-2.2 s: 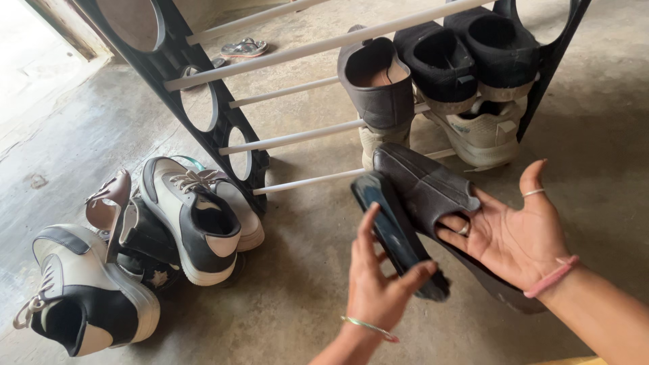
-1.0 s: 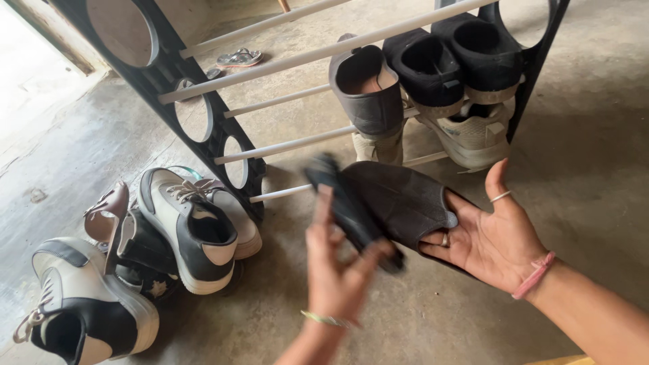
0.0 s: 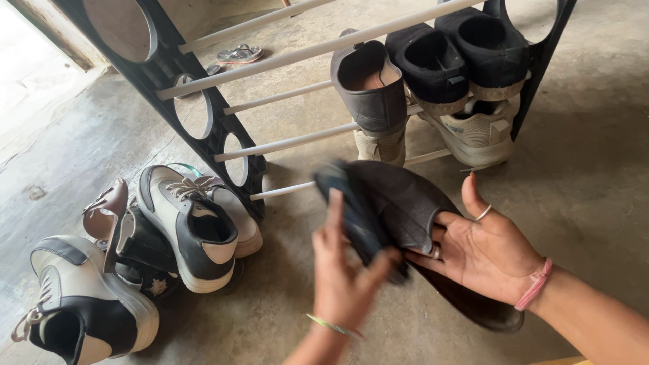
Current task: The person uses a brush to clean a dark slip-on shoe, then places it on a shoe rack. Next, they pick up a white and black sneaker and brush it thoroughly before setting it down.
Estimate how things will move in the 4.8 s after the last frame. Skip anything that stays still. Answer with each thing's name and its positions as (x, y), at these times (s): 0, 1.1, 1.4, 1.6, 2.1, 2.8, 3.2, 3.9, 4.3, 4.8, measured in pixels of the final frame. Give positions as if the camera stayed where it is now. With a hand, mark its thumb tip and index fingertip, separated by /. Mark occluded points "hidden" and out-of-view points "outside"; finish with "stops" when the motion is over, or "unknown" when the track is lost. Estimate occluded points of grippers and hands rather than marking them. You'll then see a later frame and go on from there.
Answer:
black shoe brush: (361, 222) (404, 237) (339, 215) (396, 230) (404, 229) (348, 206) (405, 240) (366, 214) (391, 211) (370, 204)
dark brown slip-on shoe: (431, 237) (437, 247) (424, 251) (431, 243) (434, 233) (430, 248) (443, 244) (448, 234) (457, 239) (450, 252)
left hand: (395, 255)/(333, 187) (407, 297)/(396, 215) (366, 241)/(317, 185) (407, 283)/(384, 209) (414, 285)/(393, 208) (373, 239)/(330, 180) (420, 281)/(390, 209) (384, 246)/(354, 186) (400, 266)/(393, 198) (385, 256)/(369, 191)
right hand: (474, 176)/(399, 214) (458, 180)/(392, 214) (453, 190)/(394, 227) (450, 179)/(396, 222) (456, 178)/(396, 213) (457, 182)/(395, 224) (479, 170)/(410, 207) (438, 223)/(438, 221) (445, 241)/(444, 229) (429, 257)/(450, 240)

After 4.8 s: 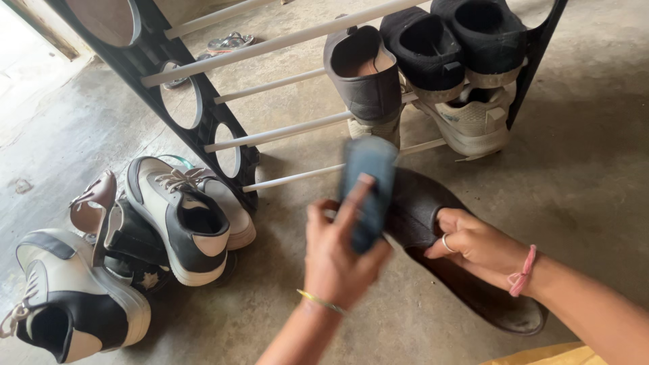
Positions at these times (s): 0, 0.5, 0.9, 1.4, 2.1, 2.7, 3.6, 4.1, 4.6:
black shoe brush: (366, 196) (358, 195) (395, 211) (387, 210) (381, 220) (431, 230) (418, 219) (429, 230) (431, 230)
dark brown slip-on shoe: (448, 244) (448, 242) (451, 238) (484, 227) (494, 231) (495, 230) (491, 223) stops
left hand: (381, 249)/(365, 182) (372, 247)/(358, 181) (397, 267)/(393, 201) (394, 269)/(386, 200) (384, 276)/(384, 212) (405, 296)/(424, 232) (401, 286)/(408, 223) (417, 293)/(426, 226) (417, 295)/(427, 229)
right hand: (427, 250)/(448, 233) (425, 250)/(442, 239) (436, 248)/(420, 235) (452, 253)/(446, 245) (451, 259)/(437, 252) (449, 258)/(435, 256) (451, 256)/(425, 240) (445, 250)/(435, 237) (446, 249)/(432, 241)

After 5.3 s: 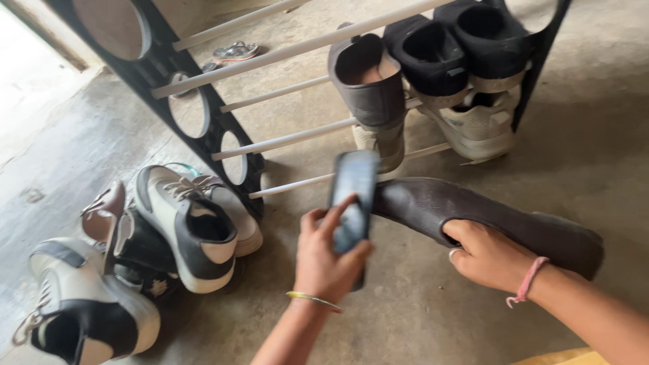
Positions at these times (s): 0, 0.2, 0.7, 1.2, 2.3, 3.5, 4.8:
black shoe brush: (352, 211) (394, 215) (396, 216) (417, 220) (405, 213) (368, 202) (342, 183)
dark brown slip-on shoe: (482, 220) (485, 221) (484, 219) (485, 215) (462, 238) (439, 223) (438, 247)
left hand: (367, 247)/(353, 194) (400, 276)/(393, 215) (398, 281)/(393, 218) (402, 285)/(408, 223) (410, 271)/(408, 205) (401, 244)/(346, 173) (365, 229)/(344, 163)
right hand: (457, 253)/(465, 250) (454, 253)/(449, 247) (456, 252)/(451, 246) (449, 249)/(433, 233) (522, 145)/(413, 189) (521, 143)/(417, 183) (497, 155)/(396, 201)

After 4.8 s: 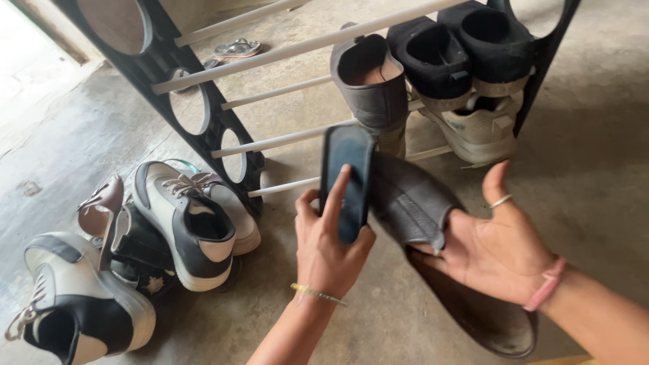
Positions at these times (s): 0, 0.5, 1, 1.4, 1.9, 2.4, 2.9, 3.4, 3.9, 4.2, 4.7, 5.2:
black shoe brush: (346, 185) (347, 195) (349, 202) (360, 195) (361, 193) (348, 208) (364, 225) (372, 224) (365, 224) (416, 220) (430, 220) (437, 228)
dark brown slip-on shoe: (442, 251) (442, 254) (441, 249) (449, 249) (454, 246) (495, 213) (508, 218) (511, 218) (497, 224) (491, 230) stops
left hand: (368, 232)/(348, 164) (371, 241)/(347, 179) (369, 247)/(348, 183) (379, 238)/(360, 176) (380, 242)/(363, 175) (372, 237)/(354, 179) (375, 264)/(371, 201) (380, 268)/(379, 207) (381, 261)/(367, 197) (408, 280)/(403, 210) (415, 281)/(416, 215) (415, 285)/(424, 222)
right hand: (506, 159)/(400, 203) (501, 159)/(399, 207) (490, 162)/(393, 206) (491, 161)/(399, 209) (499, 160)/(412, 210) (443, 266)/(479, 259) (437, 269)/(451, 254) (439, 280)/(446, 260) (427, 271)/(437, 252) (424, 275)/(420, 242) (426, 278)/(422, 247) (432, 271)/(427, 247)

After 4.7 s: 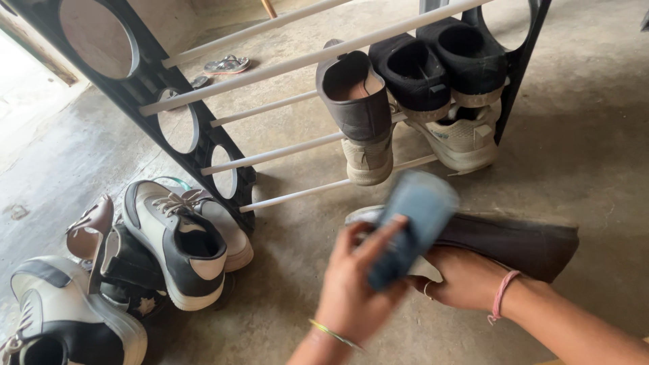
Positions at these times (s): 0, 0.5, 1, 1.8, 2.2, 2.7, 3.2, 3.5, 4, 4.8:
black shoe brush: (411, 228) (418, 236) (415, 229) (367, 228) (346, 229) (340, 229) (381, 243) (337, 221) (336, 235) (327, 263)
dark brown slip-on shoe: (473, 238) (473, 234) (471, 234) (474, 236) (468, 228) (460, 225) (425, 243) (410, 249) (414, 262) (401, 260)
left hand: (400, 288)/(397, 225) (400, 291)/(405, 231) (400, 288)/(403, 227) (379, 267)/(366, 213) (363, 260)/(349, 210) (353, 256)/(339, 213) (406, 283)/(369, 218) (368, 245)/(324, 196) (355, 244)/(313, 209) (322, 253)/(307, 241)
right hand: (413, 284)/(408, 254) (419, 277)/(414, 253) (413, 277)/(410, 246) (425, 283)/(430, 265) (431, 280)/(438, 270) (412, 273)/(435, 255) (487, 178)/(403, 213) (469, 178)/(388, 221) (436, 192)/(386, 238) (438, 267)/(431, 255)

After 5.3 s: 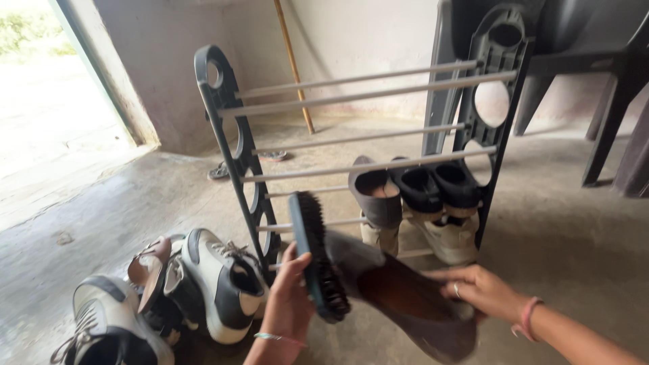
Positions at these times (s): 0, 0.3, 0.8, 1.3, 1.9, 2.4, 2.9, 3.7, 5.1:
black shoe brush: (317, 257) (289, 262) (284, 253) (294, 251) (288, 230) (282, 214) (285, 208) (277, 212) (202, 259)
dark brown slip-on shoe: (399, 293) (357, 232) (350, 236) (323, 197) (324, 175) (324, 160) (324, 156) (321, 152) (312, 162)
left hand: (304, 256)/(307, 233) (277, 258)/(285, 237) (269, 250)/(275, 234) (279, 241)/(282, 234) (271, 224)/(276, 216) (267, 210)/(274, 198) (267, 204)/(276, 198) (259, 206)/(274, 207) (178, 249)/(206, 249)
right hand: (453, 289)/(425, 272) (404, 229)/(388, 221) (391, 218)/(373, 215) (353, 190)/(349, 194) (351, 169)/(354, 173) (349, 158)/(348, 157) (340, 147)/(354, 156) (334, 185)/(354, 163) (257, 268)/(260, 239)

